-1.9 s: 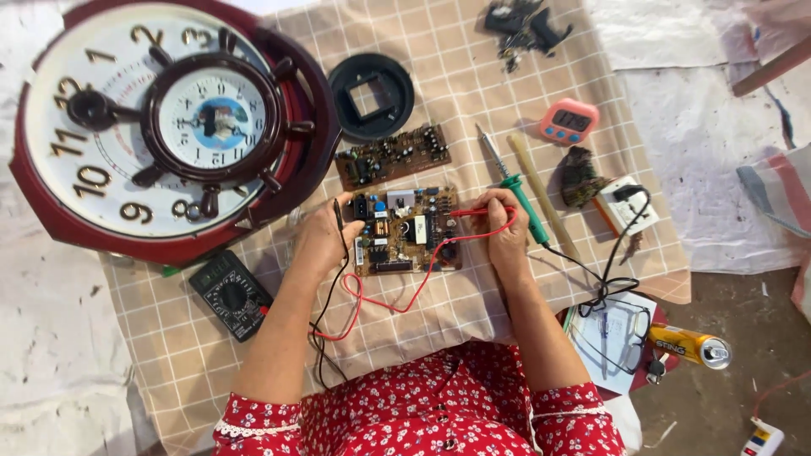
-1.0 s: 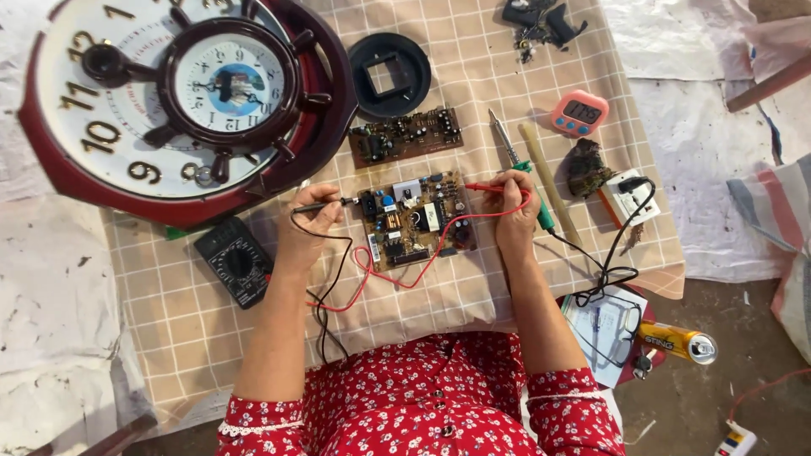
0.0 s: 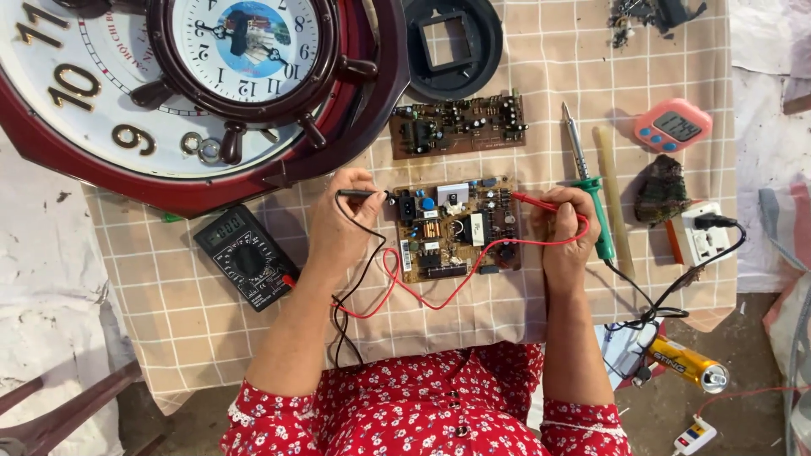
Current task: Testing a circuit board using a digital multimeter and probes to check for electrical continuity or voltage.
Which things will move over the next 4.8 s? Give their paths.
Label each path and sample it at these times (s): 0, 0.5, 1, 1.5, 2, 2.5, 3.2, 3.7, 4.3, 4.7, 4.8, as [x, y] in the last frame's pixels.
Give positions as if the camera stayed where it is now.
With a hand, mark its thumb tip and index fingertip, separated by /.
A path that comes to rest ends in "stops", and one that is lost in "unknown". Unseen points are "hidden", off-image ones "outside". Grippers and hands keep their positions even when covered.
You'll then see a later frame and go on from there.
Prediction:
black multimeter probe: [361, 194] [368, 175] [368, 175] [367, 181] [373, 184] [374, 185] [376, 186] [374, 188] [394, 200] stops
left hand: [382, 192]/[372, 184] [391, 181]/[386, 182] [391, 179]/[386, 181] [391, 179]/[386, 182] [398, 182]/[392, 184] [397, 184]/[392, 185] [398, 184]/[392, 186] [400, 184]/[396, 187] [414, 192]/[409, 194] stops

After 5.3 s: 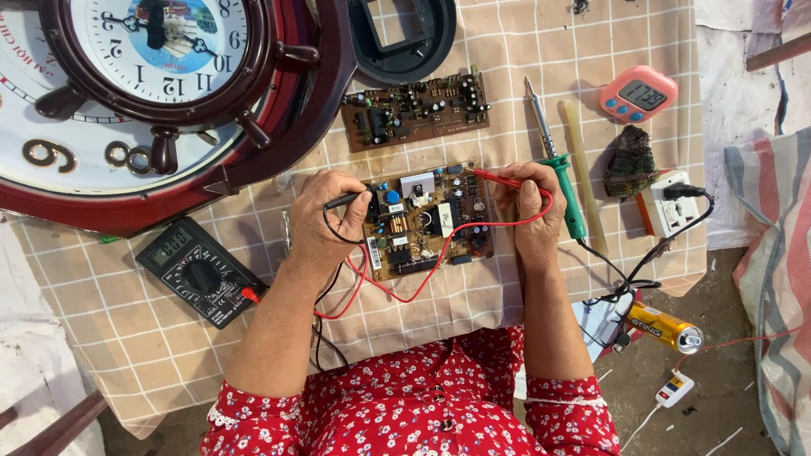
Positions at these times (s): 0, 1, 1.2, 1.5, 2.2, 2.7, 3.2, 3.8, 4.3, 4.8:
red multimeter probe: [502, 180] [502, 183] [504, 184] [507, 188] [474, 197] [469, 197] stops
left hand: [367, 189]/[363, 194] [383, 188]/[379, 189] [383, 188]/[380, 187] [381, 186]/[379, 186] [381, 185]/[379, 184] [381, 186]/[379, 186] stops
right hand: [531, 179]/[515, 176] [530, 183]/[516, 179] [534, 184]/[520, 179] [544, 189]/[529, 182] [500, 202]/[486, 198] [492, 203]/[479, 198] stops

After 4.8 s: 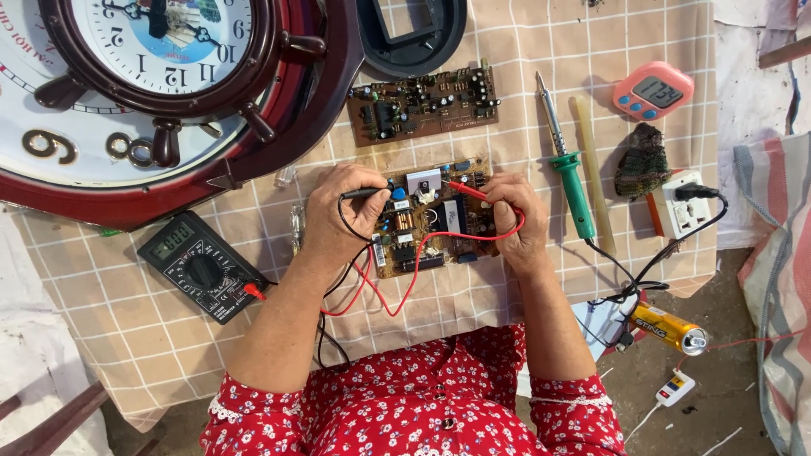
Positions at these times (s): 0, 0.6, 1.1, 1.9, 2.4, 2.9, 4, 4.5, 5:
red multimeter probe: [475, 193] [474, 194] [475, 195] [476, 195] [476, 195] hidden [477, 194] [480, 196] [490, 202]

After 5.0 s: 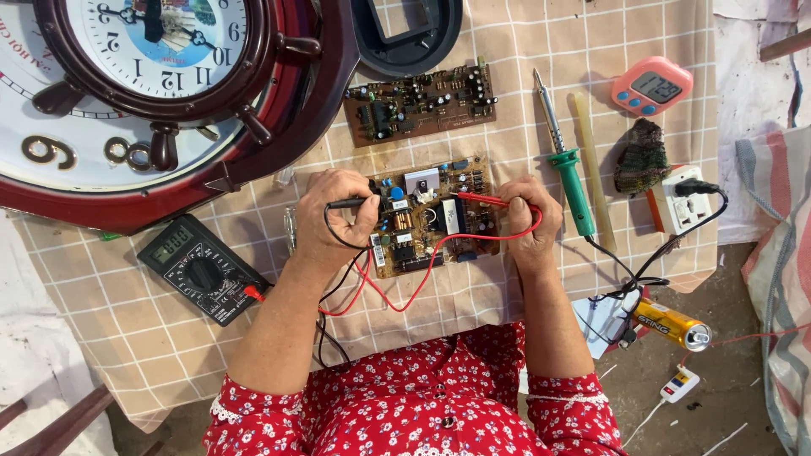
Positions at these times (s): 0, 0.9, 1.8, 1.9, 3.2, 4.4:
red multimeter probe: [488, 200] [470, 198] [528, 213] [537, 214] [523, 202] [520, 201]
black multimeter probe: [348, 203] [357, 201] [357, 228] [354, 229] [354, 232] [360, 233]
left hand: [379, 194]/[372, 198] [384, 196]/[378, 198] [380, 220]/[373, 225] stops
right hand: [518, 198]/[502, 203] [493, 197]/[483, 198] [563, 207]/[539, 210] [575, 208]/[550, 210] [549, 192]/[536, 181] [548, 190]/[533, 190]

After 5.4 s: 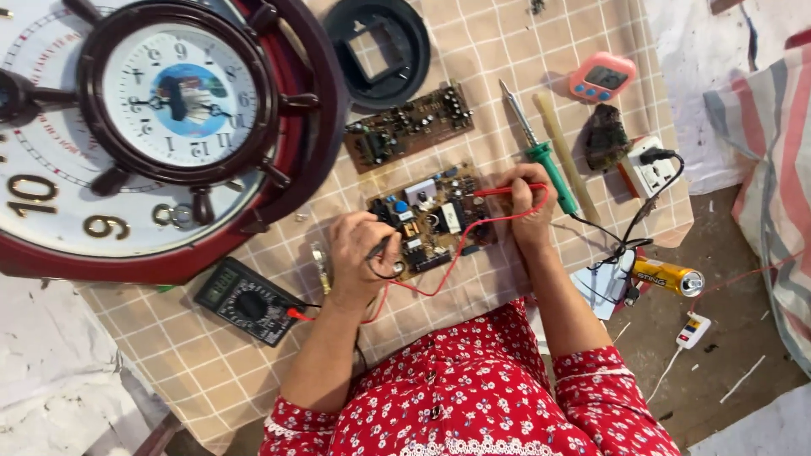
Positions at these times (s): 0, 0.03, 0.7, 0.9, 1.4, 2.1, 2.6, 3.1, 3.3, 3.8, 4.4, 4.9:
red multimeter probe: [502, 191] [502, 191] [523, 202] [525, 199] [515, 203] [510, 204] [518, 208] stops
left hand: [396, 232]/[392, 234] [397, 231]/[392, 233] [403, 240]/[398, 244] [401, 242]/[397, 245] [389, 238]/[386, 240] [388, 238]/[385, 239] [388, 242]/[386, 244] [389, 244]/[387, 243] [388, 244]/[386, 245] [388, 247]/[385, 248] [395, 246]/[392, 246] [396, 243]/[391, 245]
right hand: [519, 176]/[509, 179] [518, 177]/[508, 180] [537, 202]/[523, 204] [542, 199]/[528, 201] [534, 203]/[524, 206] [528, 206]/[517, 208] [535, 208]/[524, 211] [532, 206]/[522, 210] [532, 206]/[523, 210] [534, 205]/[524, 209] [533, 210]/[522, 213] [531, 210]/[519, 213]

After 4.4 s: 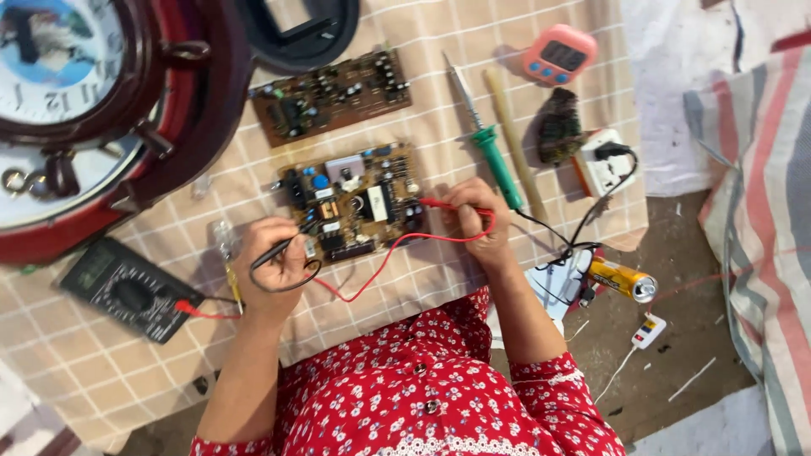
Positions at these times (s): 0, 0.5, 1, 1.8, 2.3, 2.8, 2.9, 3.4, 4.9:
red multimeter probe: [444, 206] [445, 205] [445, 206] [448, 210] [448, 208] [445, 209] [447, 210] [455, 210] [444, 226]
left hand: [299, 235]/[299, 235] [301, 232]/[298, 234] [296, 241]/[293, 243] [303, 241]/[302, 240] [303, 240]/[301, 239] [302, 242]/[301, 241] [298, 243]/[298, 243] [300, 244]/[298, 245] [305, 248]/[304, 251]
right hand: [464, 204]/[454, 206] [461, 203]/[450, 206] [461, 207]/[453, 207] [467, 207]/[461, 210] [467, 204]/[460, 206] [463, 203]/[457, 208] [467, 205]/[460, 208] [477, 204]/[468, 208] [461, 230]/[455, 231]

